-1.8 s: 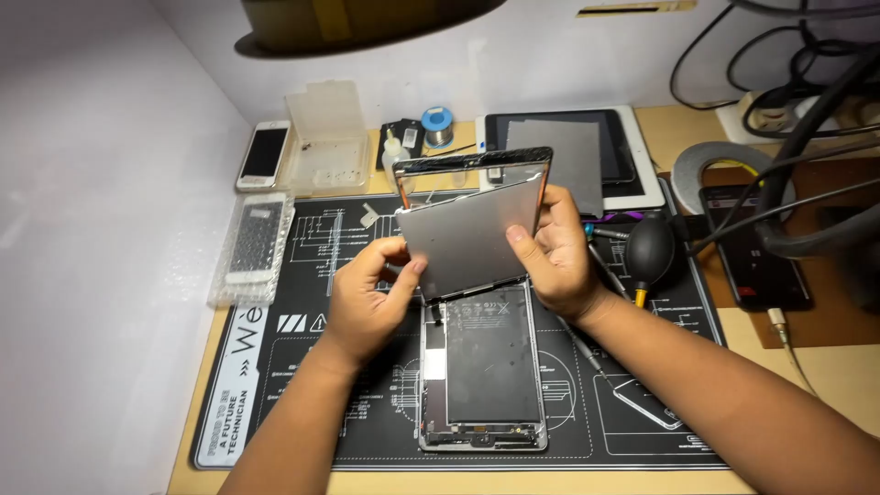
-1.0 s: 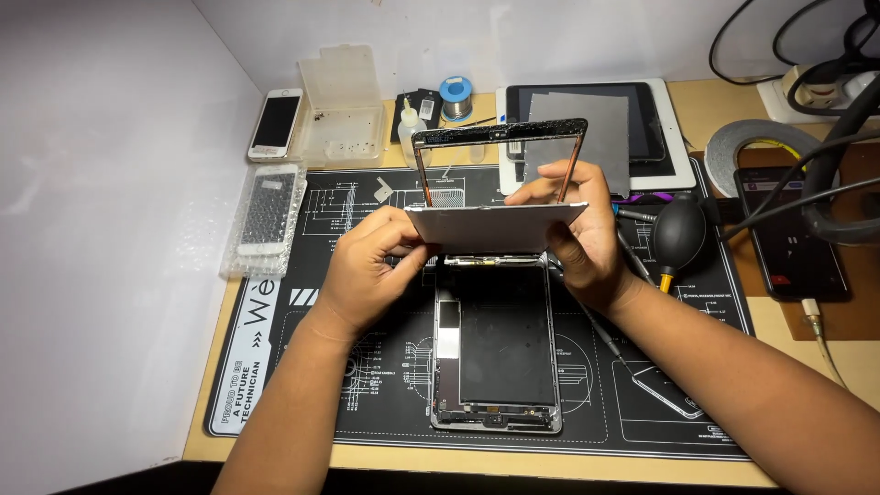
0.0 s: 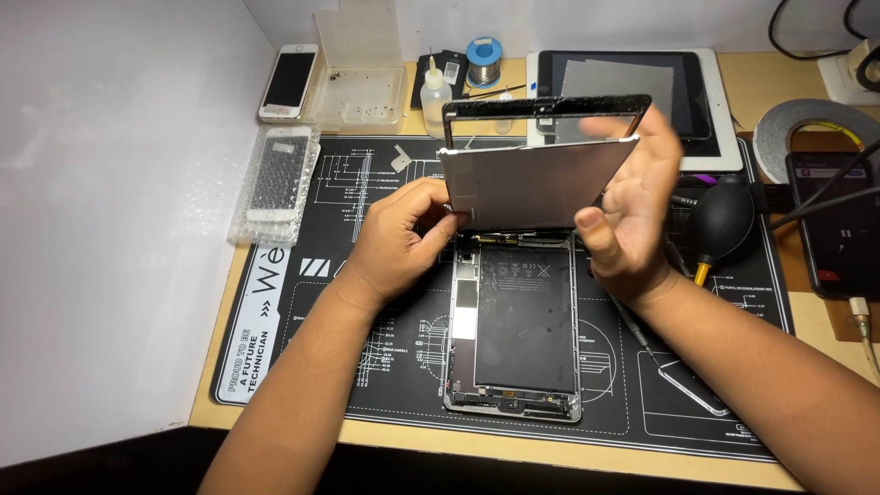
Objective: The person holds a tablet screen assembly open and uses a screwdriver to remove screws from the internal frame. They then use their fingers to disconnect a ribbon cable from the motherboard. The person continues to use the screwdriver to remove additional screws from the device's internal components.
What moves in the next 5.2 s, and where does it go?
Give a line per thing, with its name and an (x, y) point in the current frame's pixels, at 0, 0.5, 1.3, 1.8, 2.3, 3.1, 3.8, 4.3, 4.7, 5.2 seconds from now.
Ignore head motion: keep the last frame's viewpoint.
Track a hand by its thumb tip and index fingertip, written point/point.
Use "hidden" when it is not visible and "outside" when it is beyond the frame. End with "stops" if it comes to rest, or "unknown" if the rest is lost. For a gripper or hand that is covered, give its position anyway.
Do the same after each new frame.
right hand: (587, 214)/(645, 108) (499, 267)/(473, 250) (504, 276)/(478, 258) (500, 275)/(475, 253) (499, 274)/(474, 251) (499, 278)/(476, 257) stops

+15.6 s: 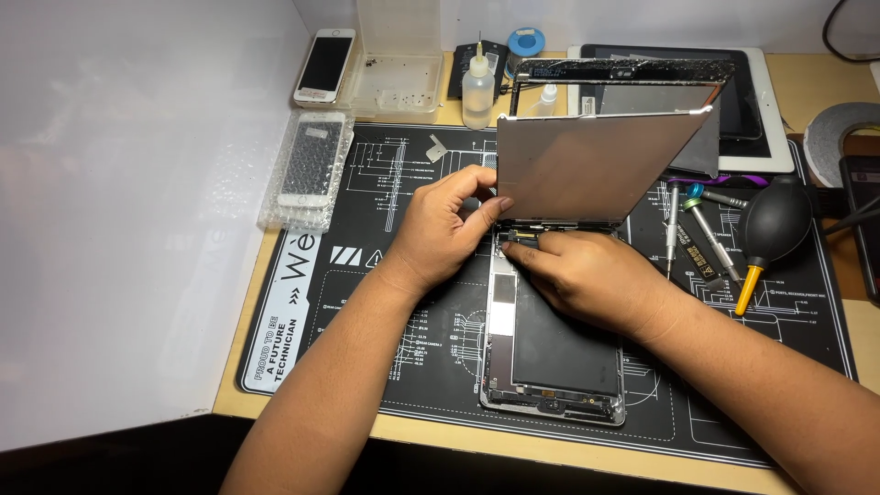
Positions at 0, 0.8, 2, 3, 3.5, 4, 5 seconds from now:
right hand: (535, 266)/(514, 249) (535, 268)/(514, 249) (531, 270)/(509, 251) (535, 275)/(513, 251) (542, 272)/(523, 249) (538, 276)/(526, 260) (779, 232)/(748, 227)

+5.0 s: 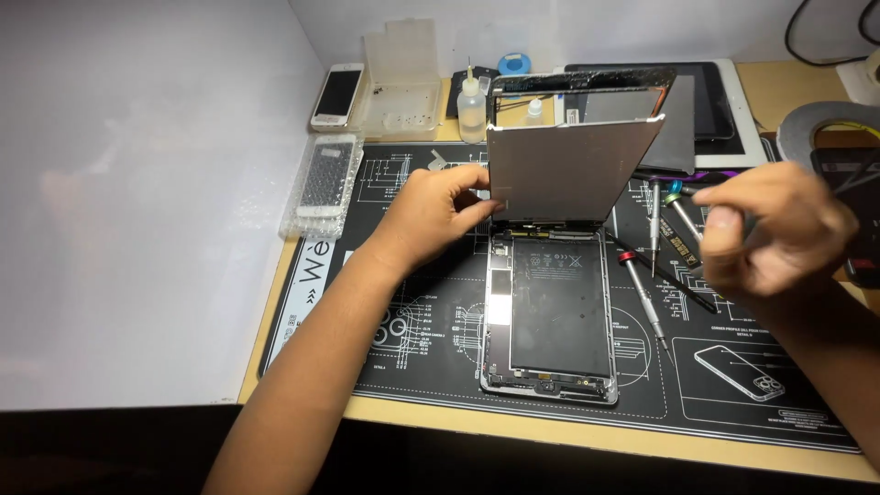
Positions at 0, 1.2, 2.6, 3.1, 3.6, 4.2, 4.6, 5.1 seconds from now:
small silver metal bracket: (437, 161) hidden hidden hidden hidden (421, 188) (416, 185) (489, 249)
left hand: (498, 205)/(500, 198) (475, 184)/(461, 170) (436, 164)/(426, 170) (420, 190)/(420, 181) (423, 178)/(404, 190) (418, 193)/(405, 192) (413, 198)/(417, 185) (478, 253)/(487, 253)
right hand: (730, 205)/(706, 204) (659, 123)/(653, 161) (649, 154)/(624, 162) stops

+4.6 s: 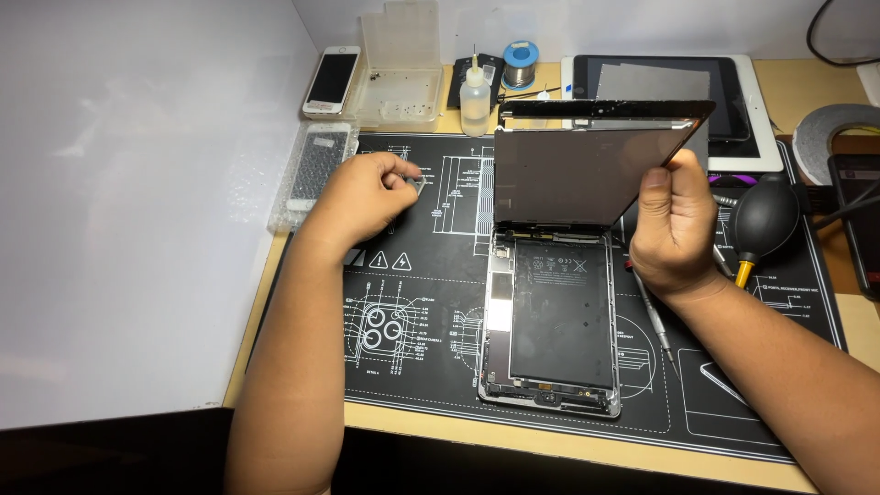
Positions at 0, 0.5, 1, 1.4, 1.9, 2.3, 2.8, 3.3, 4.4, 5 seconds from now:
small silver metal bracket: (414, 183) (491, 256) (502, 253) stops
left hand: (411, 197)/(415, 182) (480, 260)/(488, 259) (490, 257)/(492, 252) (494, 255)/(490, 249) (500, 256)/(487, 251) (512, 252)/(486, 252) (507, 251)/(484, 250) (373, 124)/(382, 113) (406, 91)/(398, 93) (432, 86)/(410, 86)
right hand: (671, 165)/(640, 172) (669, 165)/(639, 171) (671, 164)/(640, 173) (670, 168)/(641, 173) (669, 170)/(641, 173) (668, 170)/(638, 172) (669, 171)/(641, 175) (660, 171)/(643, 171) (658, 173)/(638, 179) (657, 172)/(643, 192)

